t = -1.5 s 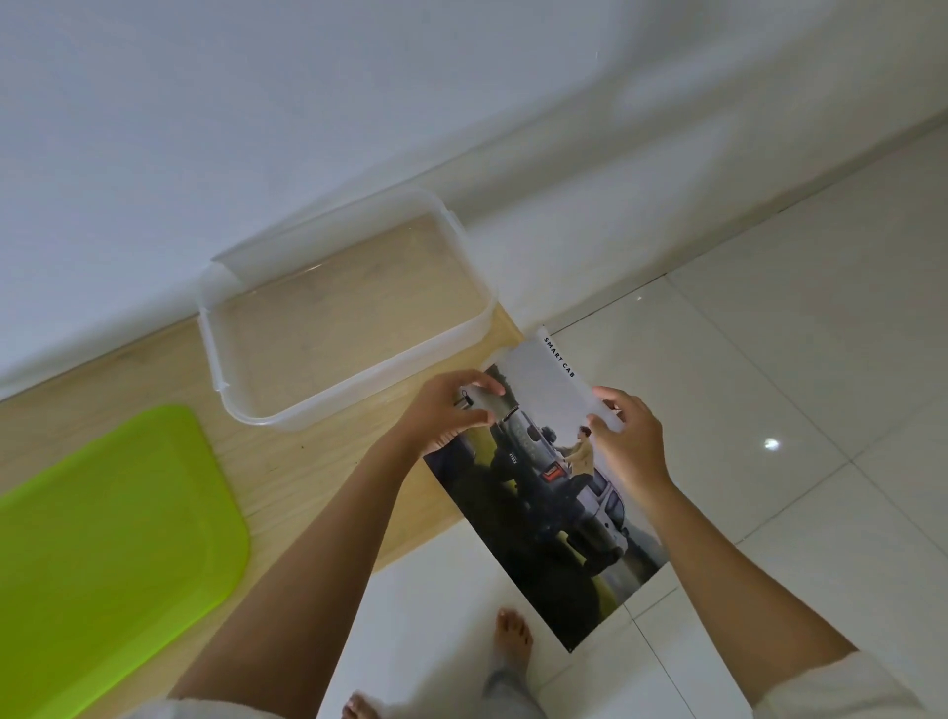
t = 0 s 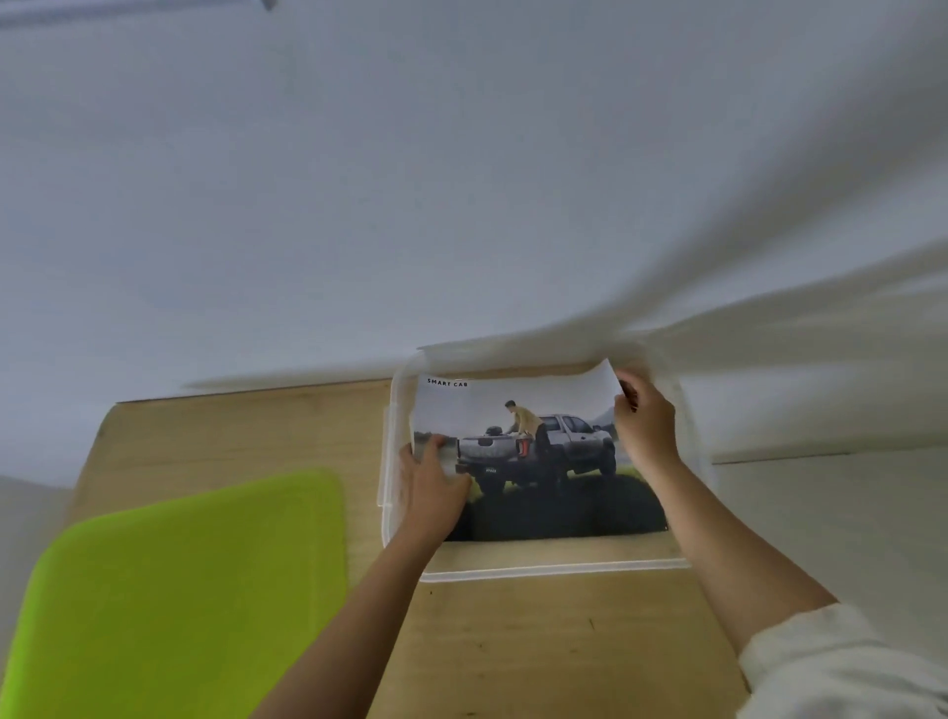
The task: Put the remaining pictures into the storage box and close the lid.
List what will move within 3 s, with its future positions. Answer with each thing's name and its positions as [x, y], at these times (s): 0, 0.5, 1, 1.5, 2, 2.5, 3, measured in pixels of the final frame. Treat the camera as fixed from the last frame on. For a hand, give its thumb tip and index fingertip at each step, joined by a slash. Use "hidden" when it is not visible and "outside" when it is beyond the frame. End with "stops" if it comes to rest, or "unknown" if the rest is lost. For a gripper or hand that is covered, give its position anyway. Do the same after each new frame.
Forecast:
lime green plastic lid: [181, 611] [181, 611] [181, 611] [199, 629] [225, 535] [525, 467] [550, 456]
left hand: [463, 476]/[448, 436] [472, 470]/[443, 431] [298, 474]/[280, 439] [81, 665]/[26, 630] [97, 573]/[19, 539] [437, 464]/[364, 429] [459, 456]/[398, 417]
right hand: [620, 394]/[617, 370] [599, 419]/[631, 378] [383, 428]/[407, 367] [285, 585]/[330, 534] [315, 478]/[367, 430] [621, 429]/[664, 405] [643, 423]/[675, 381]

